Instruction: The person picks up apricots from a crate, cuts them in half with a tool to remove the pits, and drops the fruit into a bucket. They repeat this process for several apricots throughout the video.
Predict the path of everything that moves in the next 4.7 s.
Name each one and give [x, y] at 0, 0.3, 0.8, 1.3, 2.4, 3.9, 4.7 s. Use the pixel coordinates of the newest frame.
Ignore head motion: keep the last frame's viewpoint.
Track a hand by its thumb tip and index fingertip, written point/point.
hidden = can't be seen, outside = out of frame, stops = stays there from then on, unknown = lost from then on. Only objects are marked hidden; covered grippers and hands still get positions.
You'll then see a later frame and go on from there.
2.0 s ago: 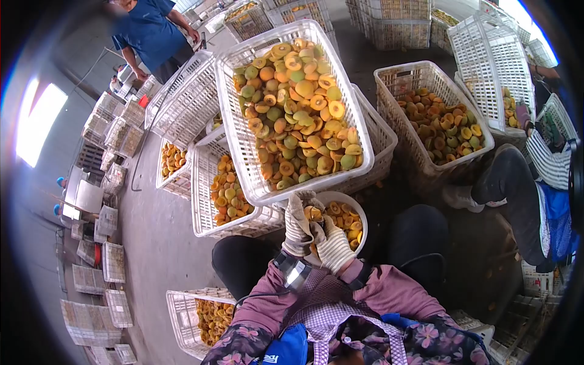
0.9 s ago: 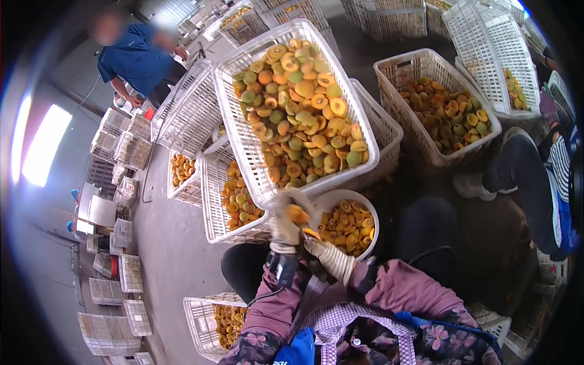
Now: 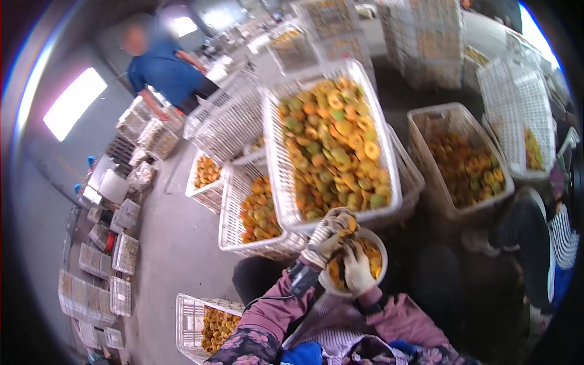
small pitting knife: [345, 250] [338, 260] [342, 259] [335, 269] hidden [342, 264] [334, 269]
apricot half: [348, 224] [336, 247] [343, 247] [336, 256] hidden hidden hidden
left hand: [341, 217]/[347, 212] [325, 232]/[336, 237] [333, 234]/[344, 241] [333, 238]/[340, 245] [330, 175]/[329, 163] [328, 239]/[340, 243] [325, 193]/[327, 187]
right hand: [343, 249]/[341, 246] [337, 258]/[337, 253] [338, 260]/[336, 258] [337, 270]/[342, 265] [328, 268]/[331, 268] [338, 264]/[341, 261] [335, 261]/[330, 275]

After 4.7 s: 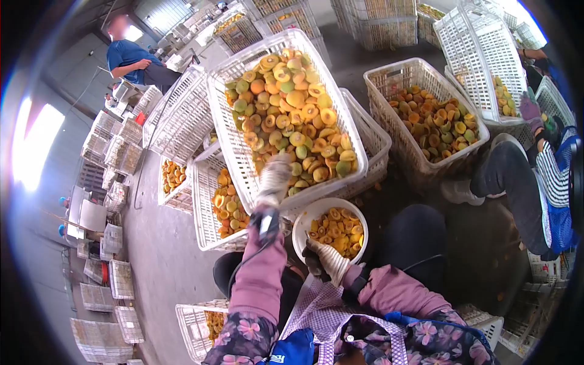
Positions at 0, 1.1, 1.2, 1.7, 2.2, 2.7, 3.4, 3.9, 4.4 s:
small pitting knife: [310, 248] [308, 165] [311, 163] [298, 183] [300, 215] [313, 233] [313, 217] [309, 225] [308, 225]
apricot half: hidden hidden hidden [282, 181] [286, 205] hidden hidden hidden hidden
left hand: [285, 170]/[286, 164] [296, 189]/[289, 174] [298, 186]/[290, 171] [264, 170]/[278, 171] [274, 186]/[287, 199] [306, 171]/[303, 161] [289, 199]/[303, 198] [285, 203]/[302, 203] [283, 198]/[296, 204]
right hand: [309, 239]/[308, 255] [292, 174]/[291, 174] [293, 172]/[297, 167] [297, 190]/[304, 186] [296, 225]/[298, 211] [311, 224]/[309, 239] [308, 222]/[312, 216] [304, 231]/[314, 221] [303, 230]/[312, 220]

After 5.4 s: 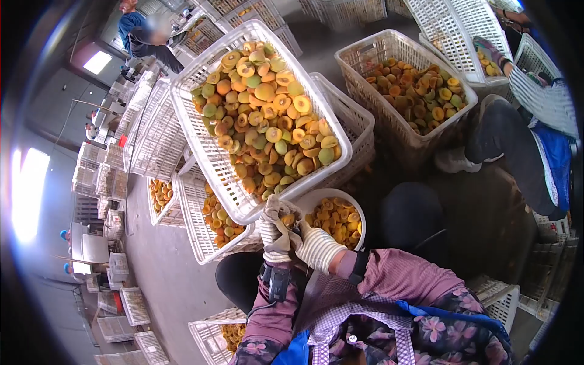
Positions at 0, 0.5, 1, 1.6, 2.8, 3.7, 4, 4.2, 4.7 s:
small pitting knife: [297, 231] [300, 249] [310, 219] [302, 224] [298, 251] [299, 220] [299, 229] [299, 232] [289, 252]
apricot half: [287, 219] [210, 213] hidden hidden hidden hidden hidden hidden hidden
apricot half: hidden hidden hidden [292, 212] [286, 224] hidden hidden hidden hidden
apricot half: hidden hidden hidden hidden hidden [285, 208] [290, 216] [290, 221] [249, 216]
left hand: [271, 205]/[288, 207] [225, 204]/[223, 185] [308, 171]/[303, 160] [274, 203]/[288, 195] [281, 219]/[283, 212] [270, 193]/[282, 196] [272, 212]/[276, 198] [279, 213]/[284, 202] [230, 214]/[242, 202]
right hand: [292, 235]/[296, 226] [297, 238]/[295, 254] [308, 214]/[305, 229] [298, 227]/[304, 220] [293, 250]/[292, 256] [293, 223]/[297, 220] [296, 233]/[304, 223] [296, 238]/[303, 226] [289, 251]/[291, 264]

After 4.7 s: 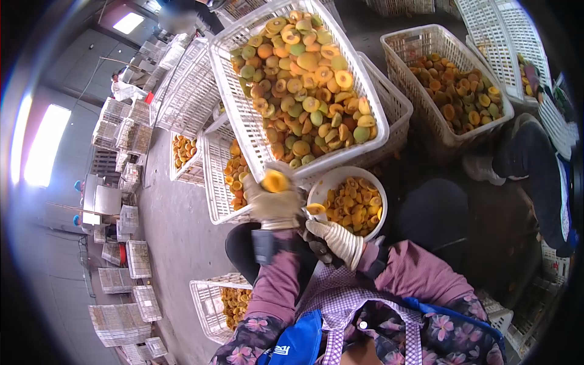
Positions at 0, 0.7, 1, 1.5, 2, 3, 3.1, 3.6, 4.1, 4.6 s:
small pitting knife: [311, 224] [333, 187] [327, 198] [319, 229] [321, 201] [326, 204] [327, 205] [314, 229] [322, 222] [327, 215]
apricot half: hidden [306, 145] [319, 186] [270, 164] hidden hidden hidden hidden hidden hidden
apricot half: hidden hidden hidden hidden hidden [317, 192] [318, 193] [300, 219] [233, 170] hidden
left hand: [257, 176]/[271, 166] [307, 147]/[310, 137] [300, 174]/[316, 171] [262, 172]/[280, 165] [304, 147]/[303, 143] [299, 181]/[318, 182] [299, 184]/[315, 184] [288, 211]/[310, 210] [259, 156]/[278, 153] [319, 159]/[318, 157]
right hand: [312, 223]/[311, 236] [325, 190]/[324, 193] [323, 202]/[329, 192] [319, 217]/[317, 236] [320, 197]/[315, 209] [323, 210]/[333, 199] [321, 213]/[327, 200] [307, 237]/[305, 233] [319, 216]/[321, 232] [326, 199]/[328, 214]

